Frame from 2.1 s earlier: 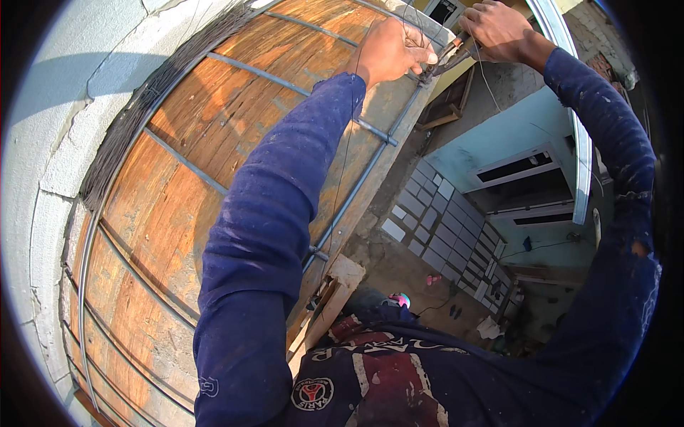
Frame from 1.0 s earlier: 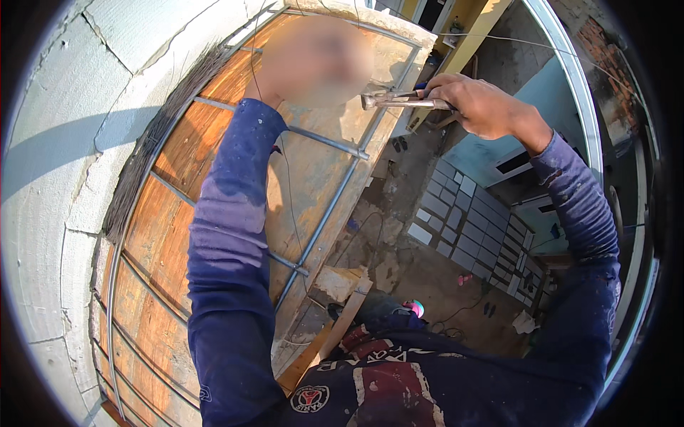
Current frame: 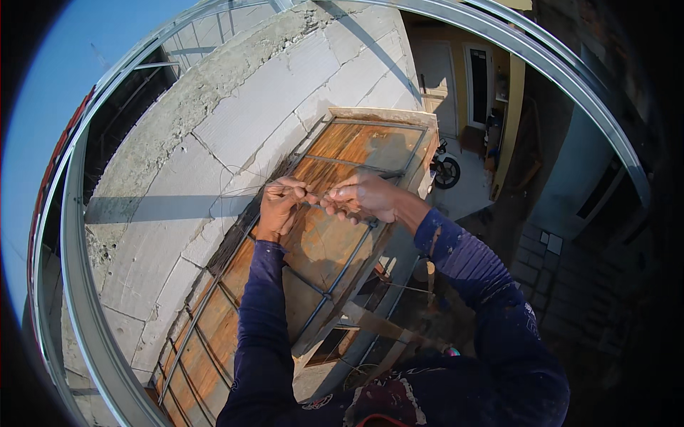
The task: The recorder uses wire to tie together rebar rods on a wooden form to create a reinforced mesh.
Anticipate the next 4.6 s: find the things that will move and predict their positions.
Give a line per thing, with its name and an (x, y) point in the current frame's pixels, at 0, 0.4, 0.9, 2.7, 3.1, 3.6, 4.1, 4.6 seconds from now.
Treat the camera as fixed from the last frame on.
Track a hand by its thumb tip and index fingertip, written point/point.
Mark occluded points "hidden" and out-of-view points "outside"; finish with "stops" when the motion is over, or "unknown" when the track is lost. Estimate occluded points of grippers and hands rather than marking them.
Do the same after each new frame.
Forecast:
long thin tie wire: (273, 190) (311, 177) hidden (556, 233) (575, 255) (468, 218) (432, 212) (505, 208)
left hand: (303, 189)/(304, 185) (331, 184)/(333, 175) (301, 145)/(295, 108) (501, 257)/(495, 263) (479, 316)/(487, 302) (461, 220)/(465, 210) (428, 193)/(431, 197) (418, 141)/(412, 123)
right hand: (333, 193)/(329, 206) (363, 186)/(363, 193) (473, 148)/(477, 141) (648, 169)/(645, 161) unknown

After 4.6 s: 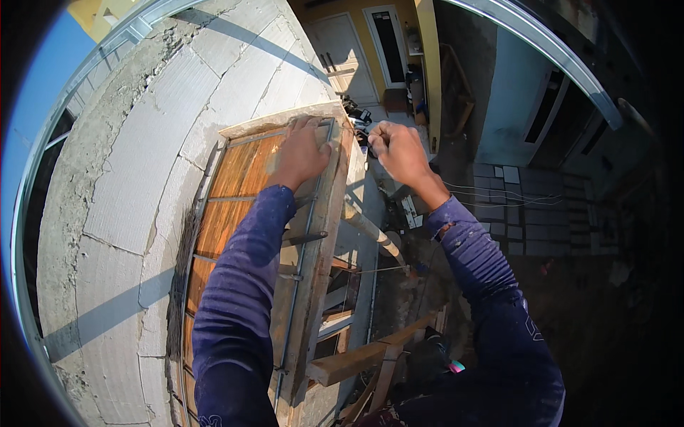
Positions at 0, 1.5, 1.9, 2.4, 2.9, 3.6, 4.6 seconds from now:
long thin tie wire: (460, 189) (444, 197) (340, 128) (342, 125) (341, 128) (437, 116) (362, 48)
left hand: (327, 140)/(315, 120) (325, 121)/(322, 124) (330, 119)/(325, 117) (335, 121)/(331, 115) (336, 120)/(331, 114) (343, 134)/(334, 109) (346, 128)/(335, 118)
right hand: (375, 136)/(377, 138) (346, 131)/(347, 133) (344, 134)/(345, 129) (345, 131)/(348, 132) (346, 134)/(344, 124) (350, 125)/(351, 117) (315, 111)/(301, 106)

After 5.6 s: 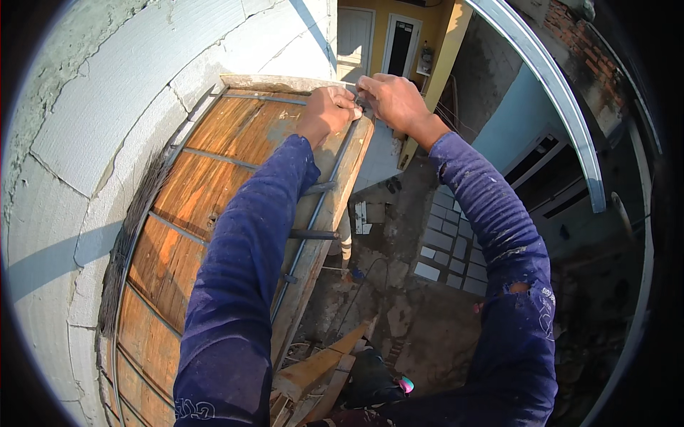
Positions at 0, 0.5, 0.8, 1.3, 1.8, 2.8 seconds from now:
metal tying pincers with dark handles: (306, 215) (306, 215) (306, 215) (295, 219) (305, 225) (447, 56)
long thin tie wire: (360, 102) (362, 105) (482, 120) (458, 133) (460, 134) (450, 118)
right hand: (368, 94)/(367, 88) (376, 112)/(375, 105) (375, 112)/(374, 105) (320, 234)/(310, 198) (366, 225)/(360, 213) (502, 46)/(489, 35)

